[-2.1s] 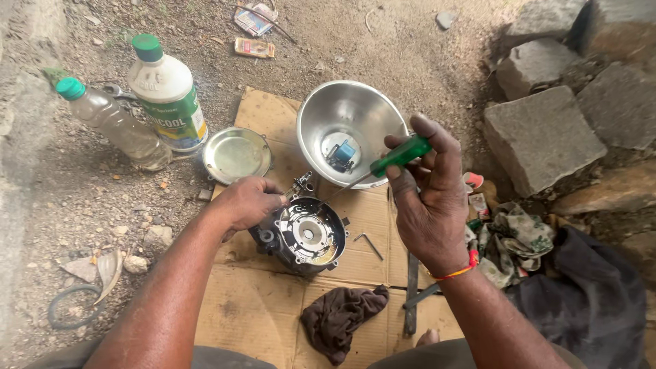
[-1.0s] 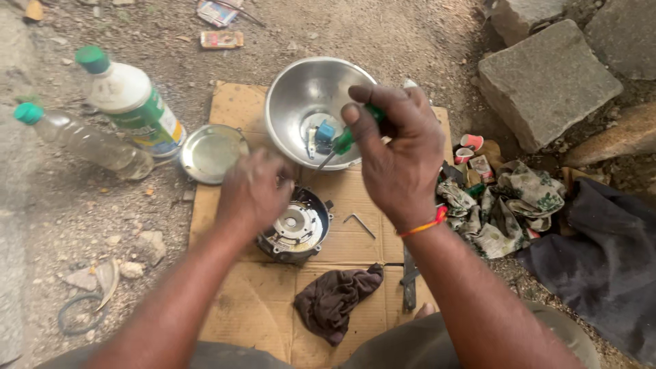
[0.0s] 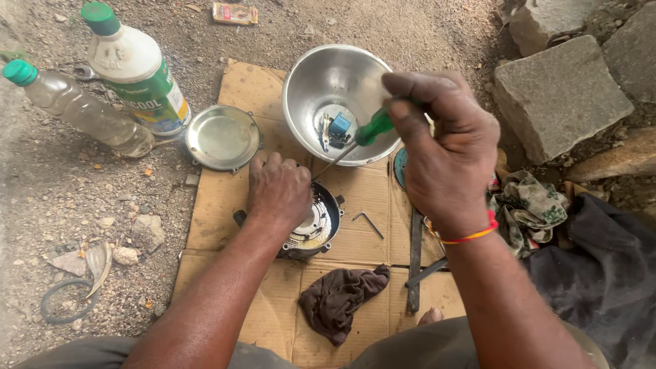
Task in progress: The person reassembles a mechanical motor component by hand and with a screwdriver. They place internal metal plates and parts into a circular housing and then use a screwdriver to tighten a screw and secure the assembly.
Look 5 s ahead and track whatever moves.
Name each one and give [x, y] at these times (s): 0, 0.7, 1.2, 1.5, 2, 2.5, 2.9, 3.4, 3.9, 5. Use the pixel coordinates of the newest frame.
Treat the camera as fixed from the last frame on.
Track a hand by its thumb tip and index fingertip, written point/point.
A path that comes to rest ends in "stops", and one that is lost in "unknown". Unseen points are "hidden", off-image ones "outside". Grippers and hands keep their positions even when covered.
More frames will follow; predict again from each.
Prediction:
green-handled screwdriver: [367, 135] [370, 145] [354, 122] [330, 92] [328, 102] [441, 140] [459, 152] [454, 159] [451, 158] [445, 157]
left hand: [298, 183]/[296, 187] [298, 186]/[292, 187] [298, 182]/[296, 182] [305, 189]/[295, 183] [298, 182]/[293, 181] [303, 183]/[291, 182] [302, 183]/[291, 181] [303, 184]/[301, 181] [292, 186]/[303, 175] [289, 184]/[304, 181]
right hand: [388, 99]/[388, 75] [396, 116]/[397, 76] [363, 78]/[373, 33] [333, 32]/outside [333, 53]/[335, 29] [515, 92]/[520, 74] [516, 107]/[524, 90] [501, 112]/[512, 98] [498, 117]/[509, 99] [487, 118]/[496, 106]

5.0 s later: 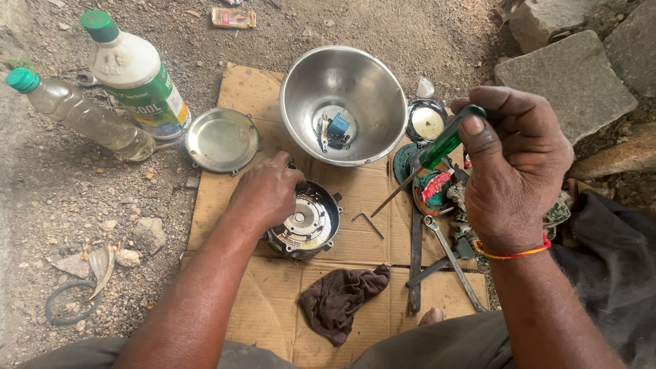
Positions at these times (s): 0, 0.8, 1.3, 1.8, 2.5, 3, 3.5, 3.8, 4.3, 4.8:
green-handled screwdriver: [430, 158] [433, 162] [457, 158] [492, 163] [496, 167] [497, 169] [490, 180] [493, 180] [473, 178] [435, 168]
round black metal housing: [302, 218] [301, 220] [301, 220] [308, 221] [307, 223] [292, 219] [297, 220] [292, 220] [238, 211] [235, 207]
left hand: [285, 187]/[300, 184] [329, 152]/[325, 136] [271, 176]/[263, 166] [313, 199]/[303, 190] [316, 191]/[309, 193] [288, 156]/[270, 147] [269, 209]/[263, 213] [263, 212]/[245, 199] [225, 190]/[190, 174] [231, 185]/[184, 153]
right hand: [470, 118]/[480, 106] [471, 120]/[479, 107] [489, 110]/[499, 95] [518, 104]/[515, 91] [505, 109]/[507, 95] [507, 107]/[509, 93] [500, 114]/[503, 96] [500, 111]/[505, 99] [488, 116]/[493, 100] [457, 119]/[462, 101]

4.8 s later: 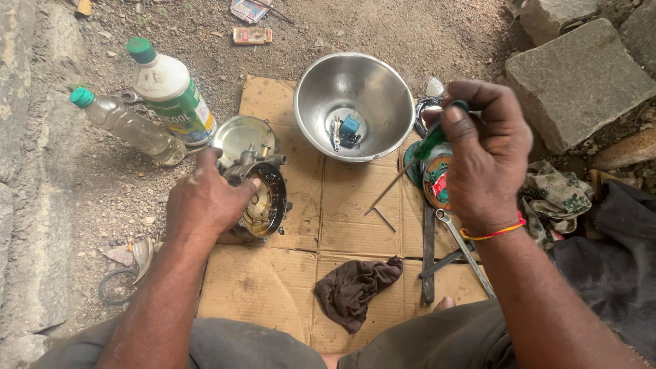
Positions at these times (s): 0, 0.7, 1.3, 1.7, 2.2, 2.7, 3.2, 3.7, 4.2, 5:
green-handled screwdriver: [422, 151] [465, 154] [448, 192] stops
flat dark hacksaw blade: [428, 248] [428, 248] [428, 248] [411, 250] [369, 251] [338, 234] [359, 248] [346, 223] [357, 236] [353, 239]
L-shaped Allen key: [382, 216] [382, 177] [352, 194] stops
left hand: [255, 183]/[215, 156] [254, 180]/[222, 157] [247, 176]/[214, 159] [247, 175]/[216, 155] [249, 171]/[219, 150] [248, 159]/[230, 143] [254, 159]/[231, 141] [254, 158]/[232, 141] [255, 157]/[238, 142] [249, 162]/[232, 147]
right hand: [448, 110]/[453, 94] [492, 138]/[493, 137] [416, 235]/[444, 227] [413, 235]/[420, 247] [374, 247]/[370, 235] [335, 230]/[348, 221] [311, 210]/[318, 212] [303, 207]/[281, 187] [297, 200]/[287, 191] [295, 209]/[287, 203]

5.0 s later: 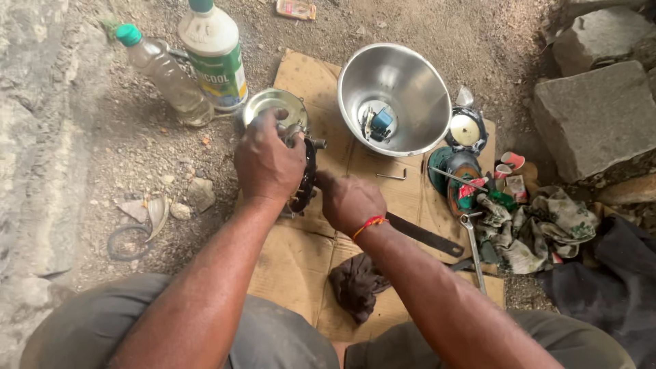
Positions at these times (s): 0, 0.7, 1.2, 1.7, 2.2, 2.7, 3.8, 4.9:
round black metal housing: [303, 175] [299, 178] [294, 178] [221, 152] [180, 160] [165, 152] [162, 159] [163, 160]
flat dark hacksaw blade: [393, 220] [395, 209] [387, 215] [346, 210] [302, 204] [212, 180] [284, 186] [289, 189]
left hand: [292, 131]/[278, 113] [290, 130]/[274, 116] [283, 130]/[264, 120] [214, 102]/[190, 87] [161, 112]/[138, 105] [136, 97]/[118, 93] [139, 109]/[121, 101] [143, 112]/[131, 109]
right hand: [325, 186]/[315, 179] [333, 184]/[327, 178] [328, 187]/[320, 182] [254, 179]/[252, 173] [227, 176]/[218, 172] [217, 186]/[213, 176] [195, 193]/[195, 189] [202, 188]/[203, 185]

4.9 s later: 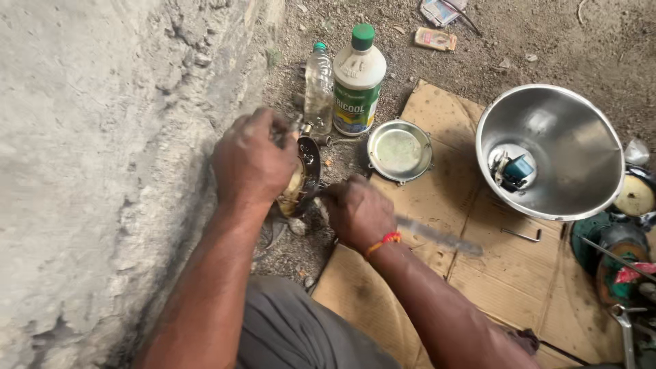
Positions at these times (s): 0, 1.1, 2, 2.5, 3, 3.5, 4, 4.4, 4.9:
round black metal housing: [300, 176] [311, 160] [310, 159] [316, 153] [314, 155] [313, 154] [317, 155] [315, 161] [301, 189]
flat dark hacksaw blade: [403, 222] [402, 185] [396, 201] [385, 229] [304, 191] [386, 229] [391, 229] [389, 236] [421, 250]
left hand: [295, 134]/[286, 130] [304, 131]/[300, 121] [300, 125]/[297, 116] [305, 125]/[304, 116] [302, 119]/[297, 114] [299, 119]/[296, 112] [304, 124]/[300, 116] [306, 127]/[302, 121] [296, 141]/[291, 140]
right hand: [323, 205]/[323, 201] [321, 176]/[323, 172] [315, 189]/[312, 183] [309, 193]/[304, 185] [303, 204]/[300, 198] [306, 204]/[306, 197] [311, 207]/[307, 198] [315, 211]/[311, 203] [344, 214]/[343, 208]

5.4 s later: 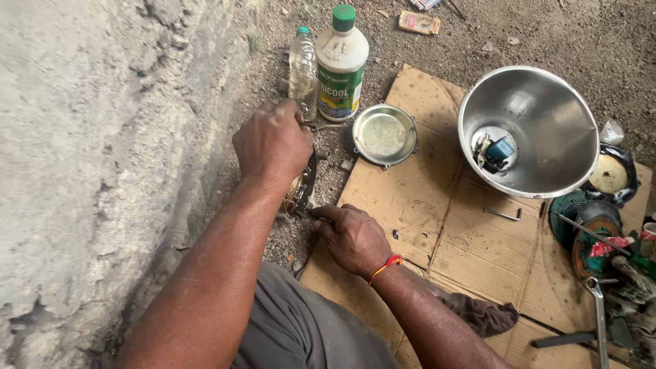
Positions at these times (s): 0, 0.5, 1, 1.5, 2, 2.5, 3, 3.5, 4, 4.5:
flat dark hacksaw blade: [408, 265] [426, 272] [388, 243] [394, 261] [398, 231] [403, 227] [404, 226] [412, 208] [399, 200] [402, 216]
left hand: [299, 128]/[290, 117] [306, 126]/[299, 108] [305, 123]/[299, 106] [298, 127]/[292, 119] [300, 128]/[294, 119] [302, 126]/[294, 116] [303, 121]/[293, 111] [313, 130]/[298, 107] [312, 129]/[303, 114] [304, 125]/[292, 103]
right hand: [317, 223]/[313, 214] [310, 211]/[311, 211] [310, 214]/[311, 211] [308, 217]/[308, 211] [311, 201]/[317, 202] [322, 220]/[314, 208] [320, 212]/[314, 200] [333, 212]/[329, 201] [325, 209]/[322, 203] [329, 188]/[328, 189]

